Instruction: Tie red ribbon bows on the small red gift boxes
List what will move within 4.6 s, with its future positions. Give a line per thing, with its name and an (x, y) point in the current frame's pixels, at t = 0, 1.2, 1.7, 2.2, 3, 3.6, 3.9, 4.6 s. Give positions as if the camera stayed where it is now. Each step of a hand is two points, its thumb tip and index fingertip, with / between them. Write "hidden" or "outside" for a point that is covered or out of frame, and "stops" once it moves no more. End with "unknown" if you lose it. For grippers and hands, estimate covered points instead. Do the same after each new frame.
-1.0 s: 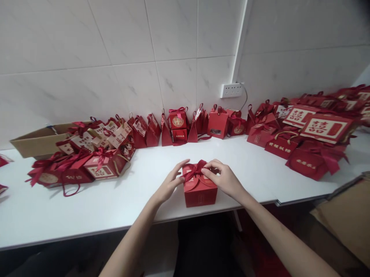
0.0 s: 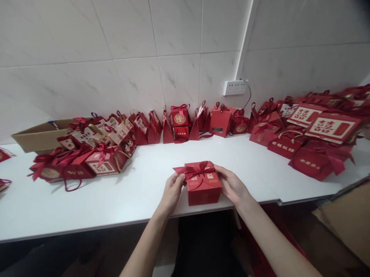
left hand: (185, 174)/(189, 178) (191, 175)/(204, 170) (192, 175)/(204, 170) (192, 174)/(204, 166) (193, 170)/(201, 164) (188, 168)/(185, 179) stops
right hand: (212, 166)/(208, 166) (186, 158)/(190, 164) (212, 157)/(214, 162) (192, 156)/(199, 160) (205, 168)/(211, 172) (204, 165)/(212, 173) (206, 165)/(206, 170) (213, 168)/(212, 172)

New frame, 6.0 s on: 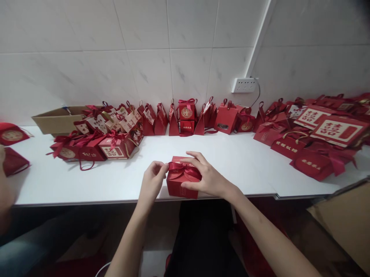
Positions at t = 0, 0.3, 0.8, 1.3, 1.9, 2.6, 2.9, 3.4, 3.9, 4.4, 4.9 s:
left hand: (169, 163)/(166, 169) (171, 173)/(170, 174) (176, 182)/(176, 184) (176, 187)/(175, 187) (174, 163)/(173, 154) (188, 168)/(184, 170) (188, 168)/(183, 171) (189, 167)/(184, 171) (189, 168)/(183, 170) (178, 166)/(177, 165) (172, 163)/(171, 167)
right hand: (183, 185)/(179, 160) (184, 183)/(178, 166) (184, 181)/(180, 170) (184, 182)/(181, 170) (185, 182)/(180, 167) (202, 172)/(205, 184) (206, 164)/(208, 178) (195, 189)/(194, 208) (195, 201)/(195, 224) (200, 152)/(204, 171) (194, 163)/(197, 172)

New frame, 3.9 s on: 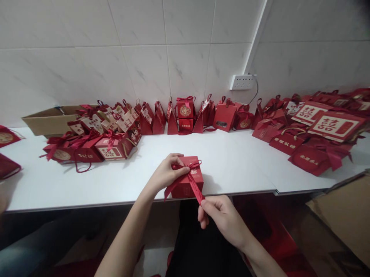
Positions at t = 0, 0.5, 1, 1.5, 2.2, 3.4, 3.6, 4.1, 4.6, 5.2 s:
left hand: (190, 167)/(184, 170) (178, 165)/(177, 164) (173, 163)/(172, 166) (168, 165)/(169, 175) (171, 172)/(169, 169) (172, 172)/(173, 172) (171, 172)/(174, 172) (174, 174)/(177, 173) (179, 168)/(175, 172) (181, 166)/(179, 171)
right hand: (198, 200)/(198, 224) (200, 150)/(205, 170) (195, 162)/(198, 171) (197, 164)/(198, 174) (181, 164)/(179, 167) (178, 190)/(173, 178) (182, 186)/(180, 186) (192, 194)/(188, 195) (192, 199)/(188, 200) (219, 181)/(215, 179)

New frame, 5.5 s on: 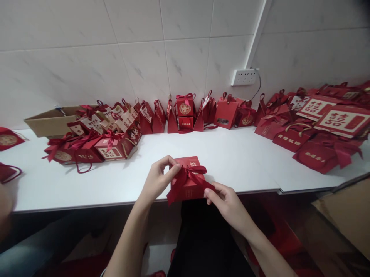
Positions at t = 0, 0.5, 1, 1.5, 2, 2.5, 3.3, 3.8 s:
left hand: (180, 163)/(176, 171) (179, 165)/(172, 173) (179, 164)/(173, 176) (182, 160)/(179, 168) (184, 162)/(181, 169) (187, 170)/(183, 170) stops
right hand: (204, 188)/(208, 199) (211, 184)/(209, 203) (210, 185)/(207, 204) (183, 204)/(180, 212) (175, 194)/(178, 212) (187, 196)/(194, 213) (188, 213)/(198, 223) (214, 165)/(217, 181)

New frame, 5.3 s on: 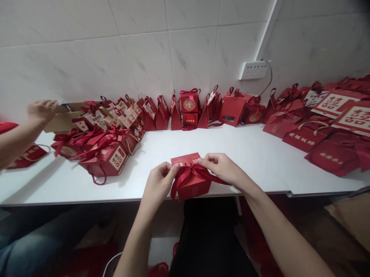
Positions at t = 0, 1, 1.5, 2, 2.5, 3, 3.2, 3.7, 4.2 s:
left hand: (180, 163)/(175, 176) (180, 163)/(172, 177) (181, 165)/(173, 180) (177, 169)/(171, 182) (180, 164)/(173, 177) (186, 164)/(178, 160) (191, 165)/(182, 159) stops
right hand: (195, 159)/(205, 171) (195, 165)/(207, 174) (195, 162)/(204, 170) (199, 162)/(200, 170) (201, 176)/(210, 192) (176, 196)/(172, 221) (183, 199)/(175, 227) (207, 194)/(201, 214) (212, 183)/(213, 200)

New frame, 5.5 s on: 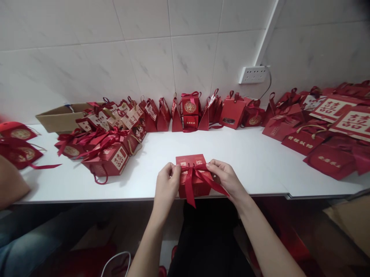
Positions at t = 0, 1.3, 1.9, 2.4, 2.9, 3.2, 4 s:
small red gift box with ribbon bow: (193, 176) (211, 185) (225, 191) (246, 173) (284, 182) (309, 196) outside
left hand: (179, 165)/(175, 177) (217, 209)/(226, 210) (252, 234)/(264, 241) (187, 176)/(184, 177) (218, 186)/(211, 189) (246, 177)/(242, 169) outside
right hand: (205, 164)/(211, 172) (212, 195)/(236, 160) (235, 196)/(263, 168) (271, 186)/(252, 169) (320, 188)/(269, 179) (303, 214)/outside outside

